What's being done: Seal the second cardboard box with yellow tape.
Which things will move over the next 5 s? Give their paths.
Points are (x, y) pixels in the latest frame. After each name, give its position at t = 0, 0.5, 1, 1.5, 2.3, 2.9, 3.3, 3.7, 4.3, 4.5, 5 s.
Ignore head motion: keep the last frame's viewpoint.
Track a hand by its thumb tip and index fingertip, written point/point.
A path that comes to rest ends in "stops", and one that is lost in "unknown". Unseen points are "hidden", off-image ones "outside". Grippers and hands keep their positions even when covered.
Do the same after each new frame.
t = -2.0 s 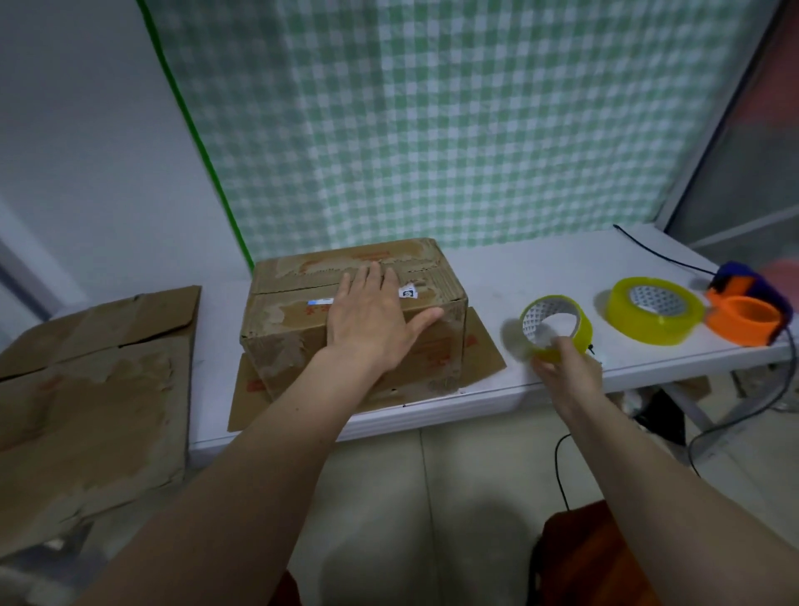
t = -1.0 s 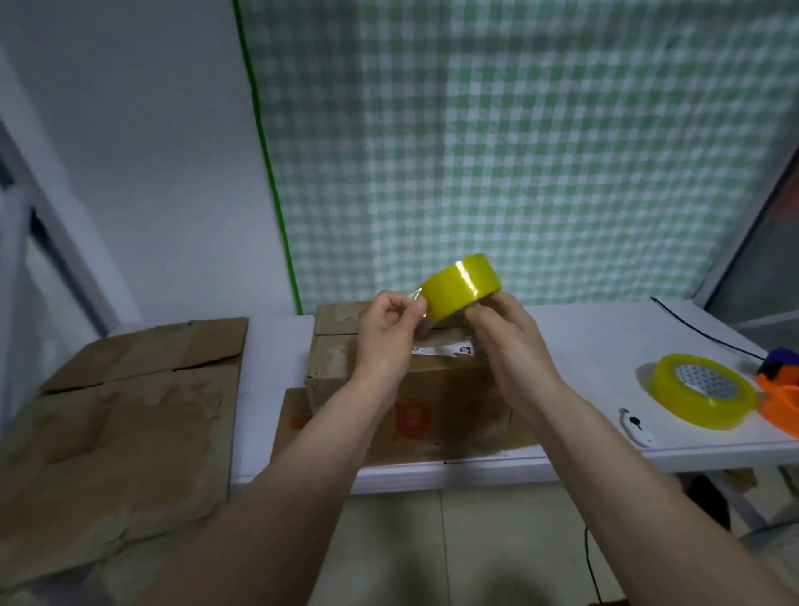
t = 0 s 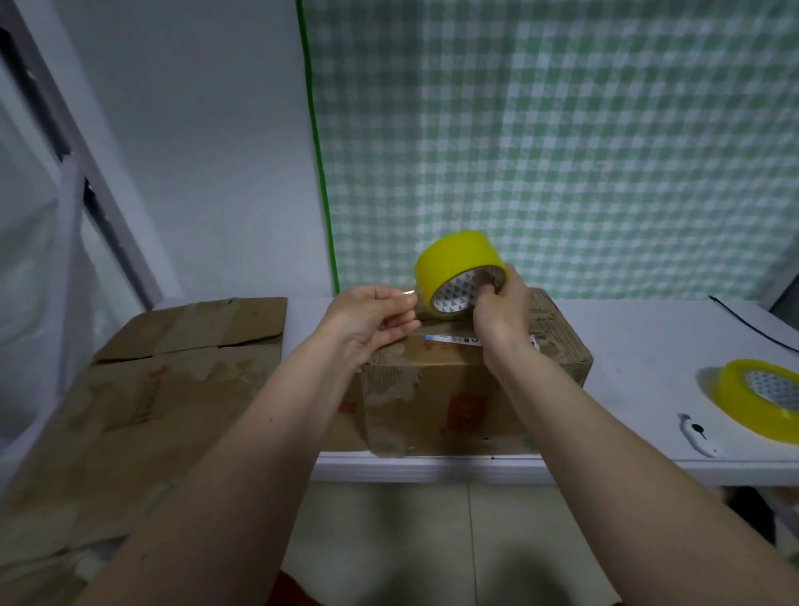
brown cardboard box with white label: (468, 372) (468, 372) (468, 372) (466, 368) (469, 366) (471, 365) (468, 362) (470, 360) (466, 358) (466, 358) (459, 355)
smaller yellow tape roll: (459, 272) (429, 286) (406, 289) (409, 289) (448, 288) (487, 286) (511, 281) (534, 288) (575, 283) (573, 284) (603, 297)
left hand: (415, 305)/(407, 300) (356, 300)/(356, 307) (350, 318)/(353, 337) (417, 333)/(389, 290) (465, 375)/(399, 288) (477, 376)/(410, 289) (485, 372)/(417, 288) (516, 376)/(451, 289) (524, 366)/(459, 290) (563, 362)/(488, 287) (581, 358)/(505, 288)
right hand: (489, 273)/(480, 266) (456, 275)/(452, 270) (428, 283)/(425, 264) (428, 286)/(429, 271) (471, 285)/(471, 275) (515, 284)/(514, 269) (547, 276)/(537, 247) (564, 285)/(561, 277) (604, 281)/(597, 261) (599, 293)/(592, 273) (648, 292)/(630, 272)

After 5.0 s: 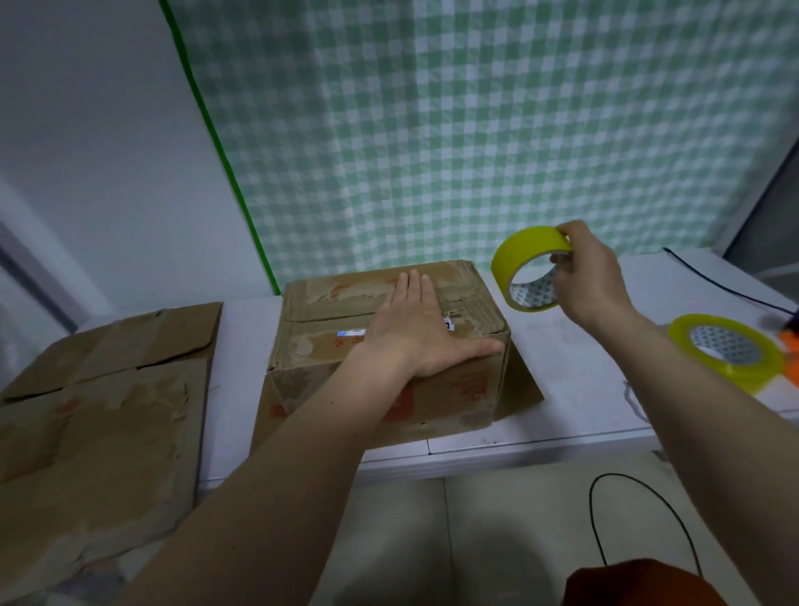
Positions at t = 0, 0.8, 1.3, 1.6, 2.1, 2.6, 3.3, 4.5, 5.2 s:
brown cardboard box with white label: (390, 347) (367, 332) (390, 318) (388, 309) (392, 315) (392, 315) (392, 315) (392, 315) (382, 326)
smaller yellow tape roll: (533, 269) (480, 345) (460, 401) (454, 391) (447, 393) (447, 393) (462, 393) (376, 431) (281, 342)
small white box cutter: (634, 399) (634, 399) (634, 399) (634, 399) (630, 397) (625, 396) (455, 345) hidden hidden
left hand: (499, 343)/(424, 271) (428, 361)/(445, 287) (398, 340)/(423, 290) (411, 343)/(431, 286) (527, 452)/(539, 410) (541, 464)/(546, 426) (443, 359)/(438, 361) (360, 397)/(364, 404) (346, 310)/(291, 314)
right hand: (573, 260)/(555, 239) (507, 343)/(493, 345) (467, 387)/(451, 397) (482, 394)/(484, 385) (612, 395)/(619, 375) (638, 410)/(620, 401) (472, 345)/(453, 338) (453, 321)/(461, 287) (376, 334)/(406, 288)

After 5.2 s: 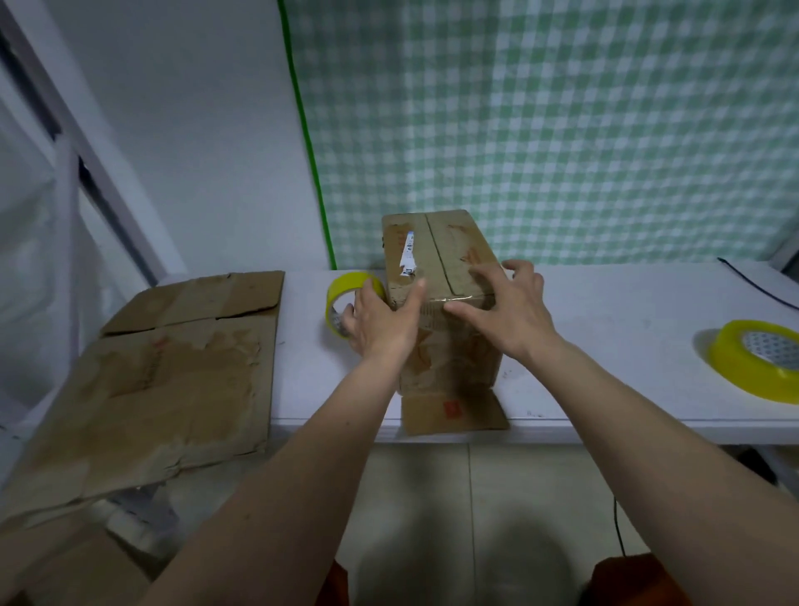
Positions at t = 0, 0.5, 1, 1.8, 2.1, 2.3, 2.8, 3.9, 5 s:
smaller yellow tape roll: (353, 304) (354, 316) (351, 326) (343, 283) (345, 270) (346, 267) (351, 262) (350, 238) (492, 302)
left hand: (421, 277)/(365, 279) (420, 282)/(366, 288) (427, 275)/(371, 296) (421, 266)/(363, 261) (416, 258)/(356, 243) (415, 258)/(357, 238) (416, 261)/(363, 233) (350, 200)/(346, 200) (432, 318)/(429, 304)
right hand: (447, 300)/(474, 263) (427, 311)/(464, 269) (459, 300)/(463, 271) (434, 286)/(441, 301) (431, 271)/(430, 273) (422, 246)/(423, 256) (416, 219)/(415, 213) (379, 273)/(392, 210) (499, 310)/(515, 275)

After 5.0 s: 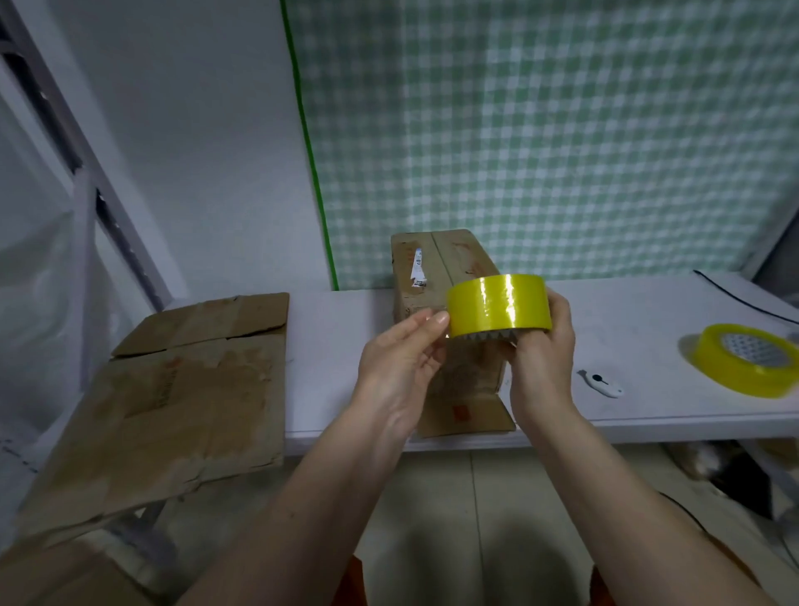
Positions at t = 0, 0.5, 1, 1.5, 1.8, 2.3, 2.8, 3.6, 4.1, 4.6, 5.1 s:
brown cardboard box with white label: (447, 312) (447, 312) (447, 312) (447, 312) (447, 312) (450, 309) (454, 308) (456, 303) stops
smaller yellow tape roll: (498, 309) (483, 317) (497, 290) (475, 280) (475, 279) (471, 281) (515, 279) (545, 278) (549, 285) (562, 303) (585, 319)
left hand: (448, 323)/(443, 311) (424, 323)/(425, 325) (403, 298)/(405, 305) (402, 301)/(399, 309) (411, 300)/(378, 328) (433, 354)/(419, 298) (448, 332)/(424, 279) (475, 354)/(454, 283) (502, 340)/(473, 281) (503, 351)/(488, 283) (498, 353)/(494, 288)
right hand: (507, 313)/(519, 283) (509, 334)/(495, 290) (533, 305)/(519, 265) (514, 283)/(499, 265) (502, 284)/(497, 247) (507, 289)/(491, 253) (551, 278)/(549, 236) (584, 283)/(577, 241) (583, 295)/(575, 253) (598, 302)/(581, 276) (619, 318)/(606, 290)

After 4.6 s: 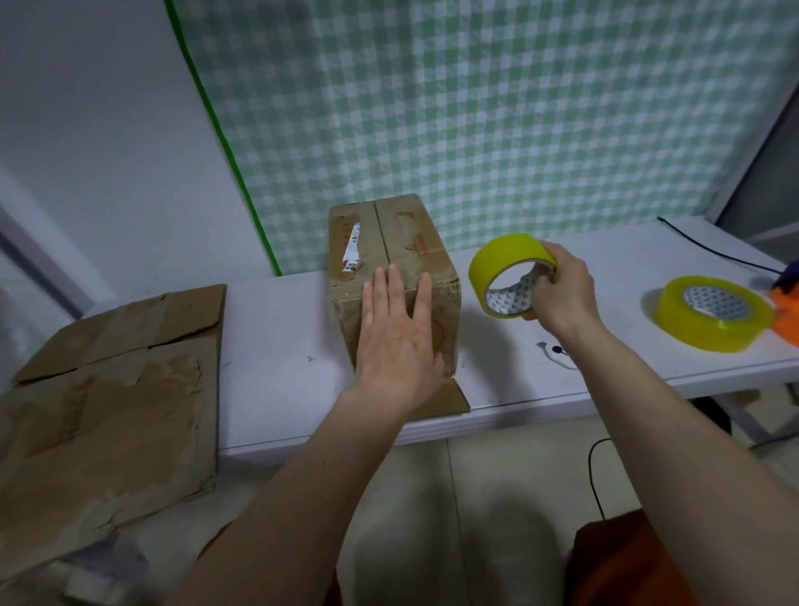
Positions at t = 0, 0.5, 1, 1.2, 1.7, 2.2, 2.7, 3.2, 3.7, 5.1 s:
smaller yellow tape roll: (512, 275) (538, 291) (543, 299) (549, 294) (545, 282) (552, 261) (537, 251) (588, 228) (518, 328) (521, 329)
small white box cutter: (559, 355) (559, 355) (559, 355) (559, 355) (560, 353) (542, 303) (524, 333) (568, 345) (597, 359) (592, 363)
left hand: (446, 340)/(422, 263) (441, 342)/(430, 267) (511, 264)/(463, 267) (559, 283)/(530, 283) (535, 277)/(526, 279) (533, 266)/(529, 267) (528, 262)/(513, 255) (578, 258)/(550, 247) (536, 361)/(518, 360) (373, 315)/(373, 286)
right hand: (549, 272)/(531, 242) (573, 288)/(559, 255) (574, 298)/(568, 272) (574, 294)/(571, 265) (557, 351)/(567, 345) (525, 302)/(539, 279) (510, 329)/(514, 324) (588, 347)/(574, 335) (607, 357)/(607, 355) (411, 271)/(418, 259)

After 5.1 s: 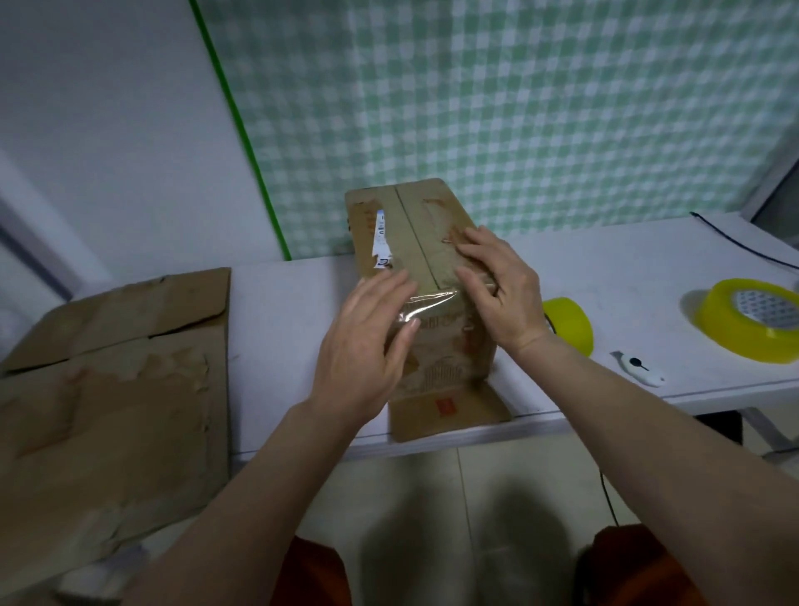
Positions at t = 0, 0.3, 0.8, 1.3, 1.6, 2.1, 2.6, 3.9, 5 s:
brown cardboard box with white label: (422, 285) (420, 284) (413, 287) (412, 287) (411, 289) (412, 287) (419, 284) (339, 318) (407, 320)
left hand: (412, 315)/(410, 281) (417, 318)/(397, 275) (382, 350)/(368, 256) (337, 337)/(370, 266) (327, 332)/(369, 265) (331, 333)/(366, 266) (387, 263)/(402, 256) (275, 328)/(221, 293) (406, 313)/(405, 265)
right hand: (454, 266)/(456, 251) (449, 301)/(452, 249) (394, 318)/(400, 245) (361, 308)/(397, 250) (354, 316)/(403, 265) (355, 311)/(403, 276) (469, 244)/(457, 248) (437, 249)/(432, 265) (507, 305)/(511, 309)

